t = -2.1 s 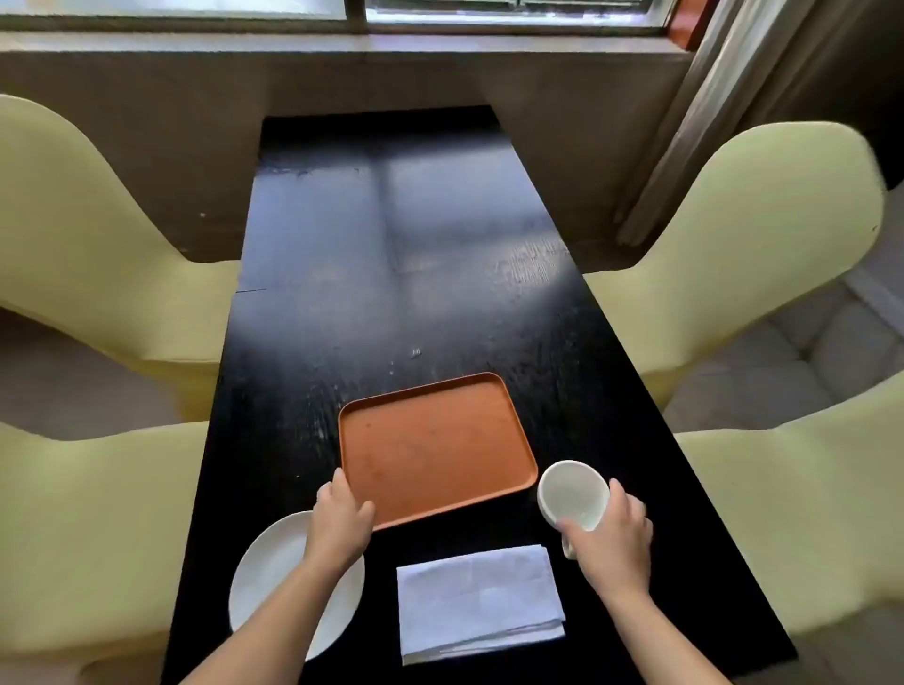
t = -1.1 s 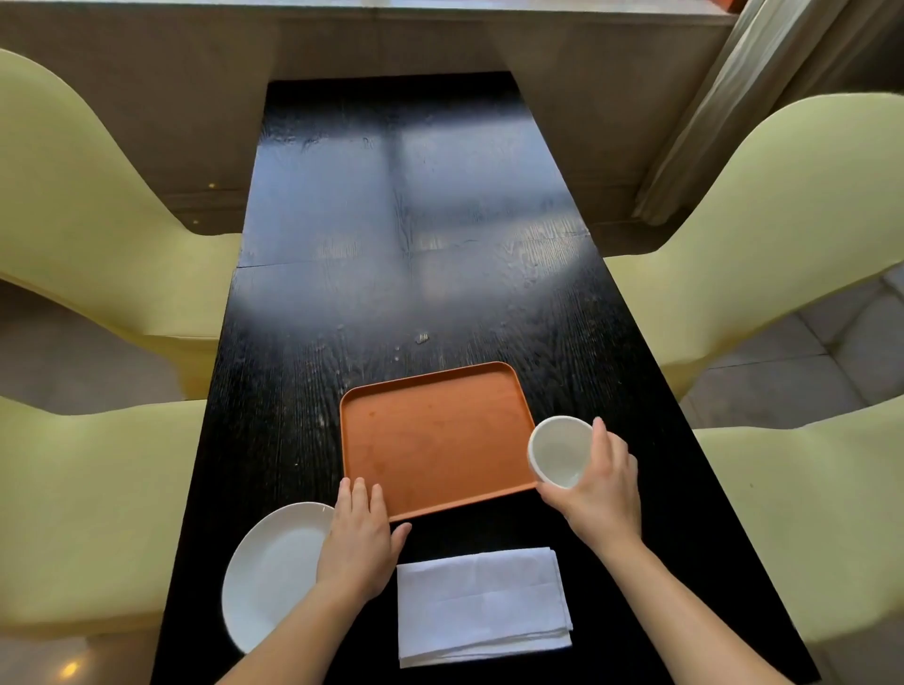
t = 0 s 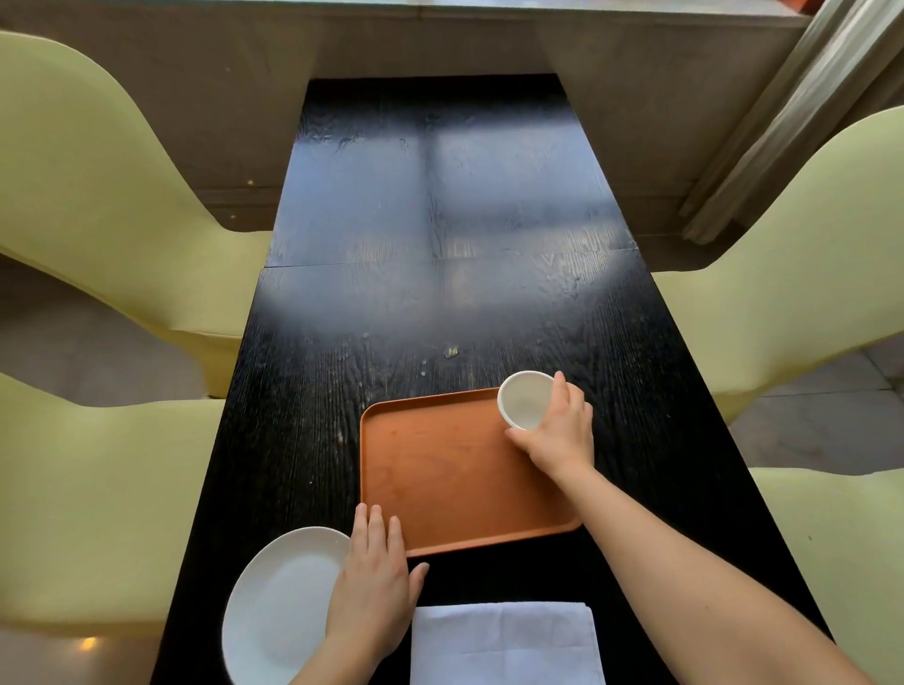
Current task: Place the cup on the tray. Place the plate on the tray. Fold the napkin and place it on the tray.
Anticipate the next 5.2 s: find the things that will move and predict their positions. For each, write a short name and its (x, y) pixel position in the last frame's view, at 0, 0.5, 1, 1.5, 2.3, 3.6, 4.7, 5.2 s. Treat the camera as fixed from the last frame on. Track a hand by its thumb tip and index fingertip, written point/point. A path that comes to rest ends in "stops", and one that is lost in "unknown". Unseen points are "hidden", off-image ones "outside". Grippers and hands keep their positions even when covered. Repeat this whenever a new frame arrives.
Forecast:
white round plate: (291, 610) (291, 610) (291, 610) (291, 610) (301, 615) (410, 448) stops
left hand: (419, 569)/(382, 554) (423, 556)/(391, 510) (417, 554)/(390, 509) (383, 569)/(361, 525) (282, 600)/(236, 564) (305, 603)/(261, 569) (421, 627)/(395, 586) (431, 657)/(419, 623)
right hand: (507, 429)/(563, 374) (507, 423)/(566, 368) (510, 432)/(551, 381) (503, 456)/(520, 415) (377, 603)/(372, 607) (466, 471)/(465, 469) (532, 595)/(533, 562) (563, 642)/(562, 637)

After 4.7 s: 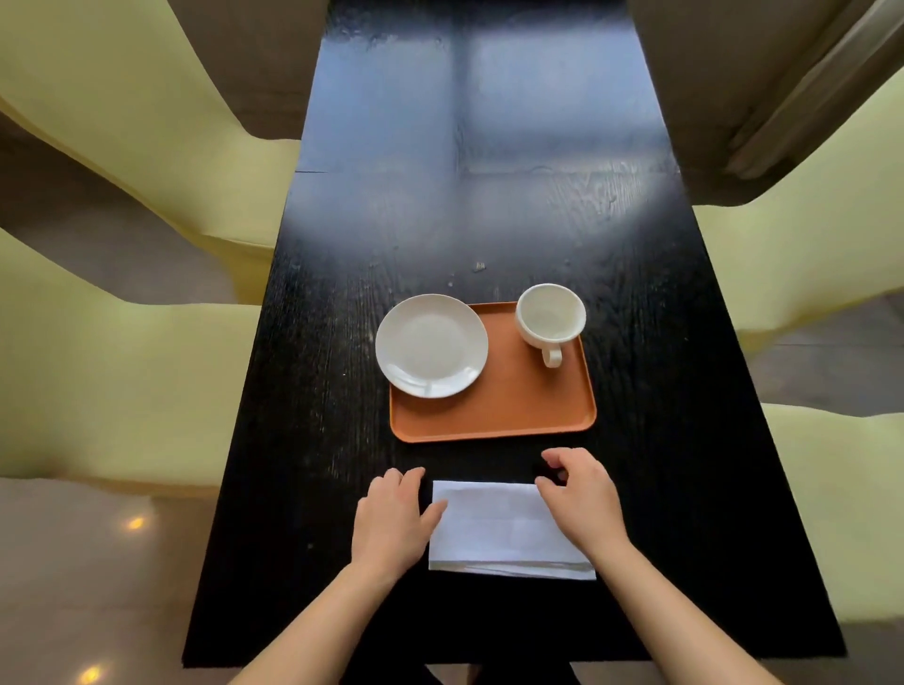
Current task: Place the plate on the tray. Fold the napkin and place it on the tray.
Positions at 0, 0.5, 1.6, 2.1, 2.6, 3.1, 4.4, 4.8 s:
white cloth napkin: (508, 528) (510, 532) (474, 526) (474, 524) (474, 525) (472, 526) (528, 407) (537, 404)
left hand: (443, 494)/(420, 463) (450, 518)/(441, 492) (416, 494)/(424, 476) (458, 538)/(467, 484) (453, 557)/(447, 497) (435, 514)/(413, 491) (506, 410)/(507, 401) (510, 408)/(510, 402)
right hand: (541, 477)/(544, 452) (565, 517)/(564, 513) (486, 518)/(482, 505) (487, 555)/(489, 501) (498, 557)/(505, 505) (505, 525)/(512, 510) (560, 395)/(566, 391) (578, 396)/(579, 392)

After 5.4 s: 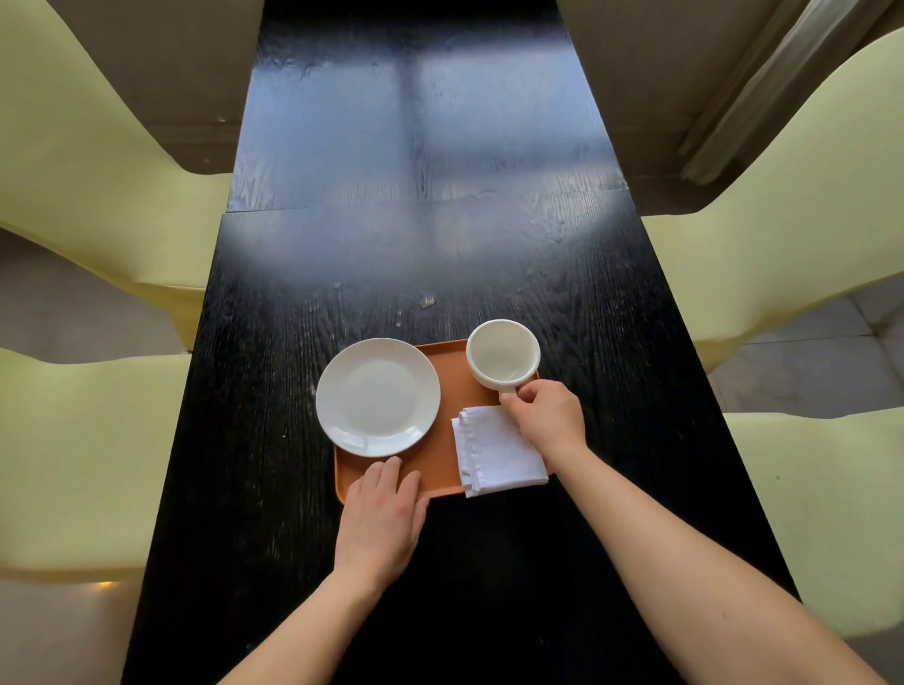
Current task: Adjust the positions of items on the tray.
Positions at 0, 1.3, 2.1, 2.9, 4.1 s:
left hand: (422, 502)/(409, 484) (423, 505)/(411, 470) (336, 452)/(339, 429) (353, 458)/(352, 430) (354, 464)/(350, 426)
right hand: (506, 391)/(512, 412) (521, 377)/(525, 402) (446, 395)/(446, 409) (445, 393)/(438, 394) (447, 391)/(434, 379)

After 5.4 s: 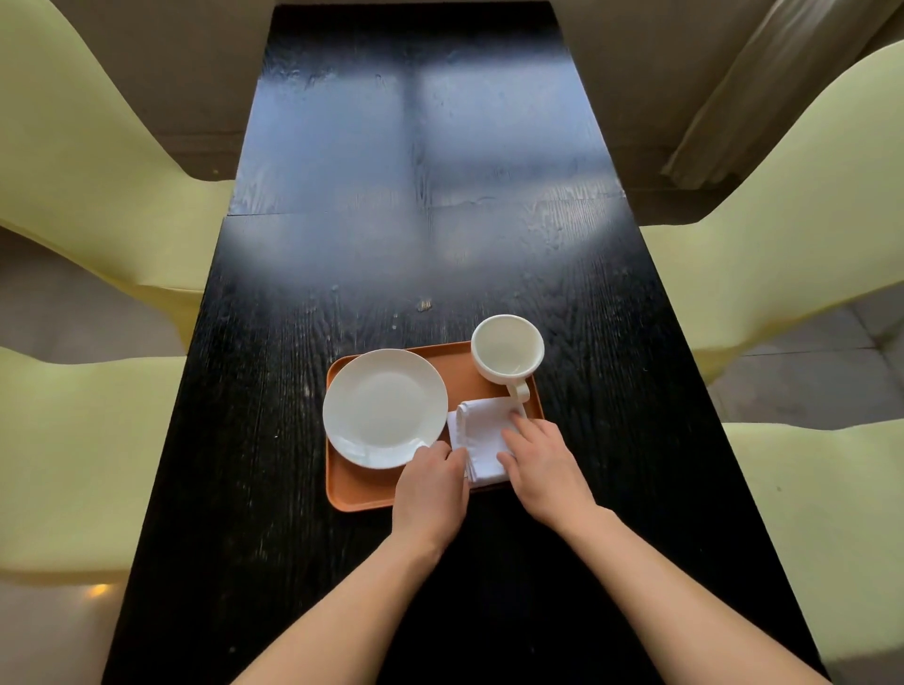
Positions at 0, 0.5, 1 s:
left hand: (463, 468)/(463, 468) (476, 462)/(478, 415) (481, 475)/(469, 439)
right hand: (500, 449)/(505, 438) (524, 478)/(524, 455) (537, 486)/(533, 464)

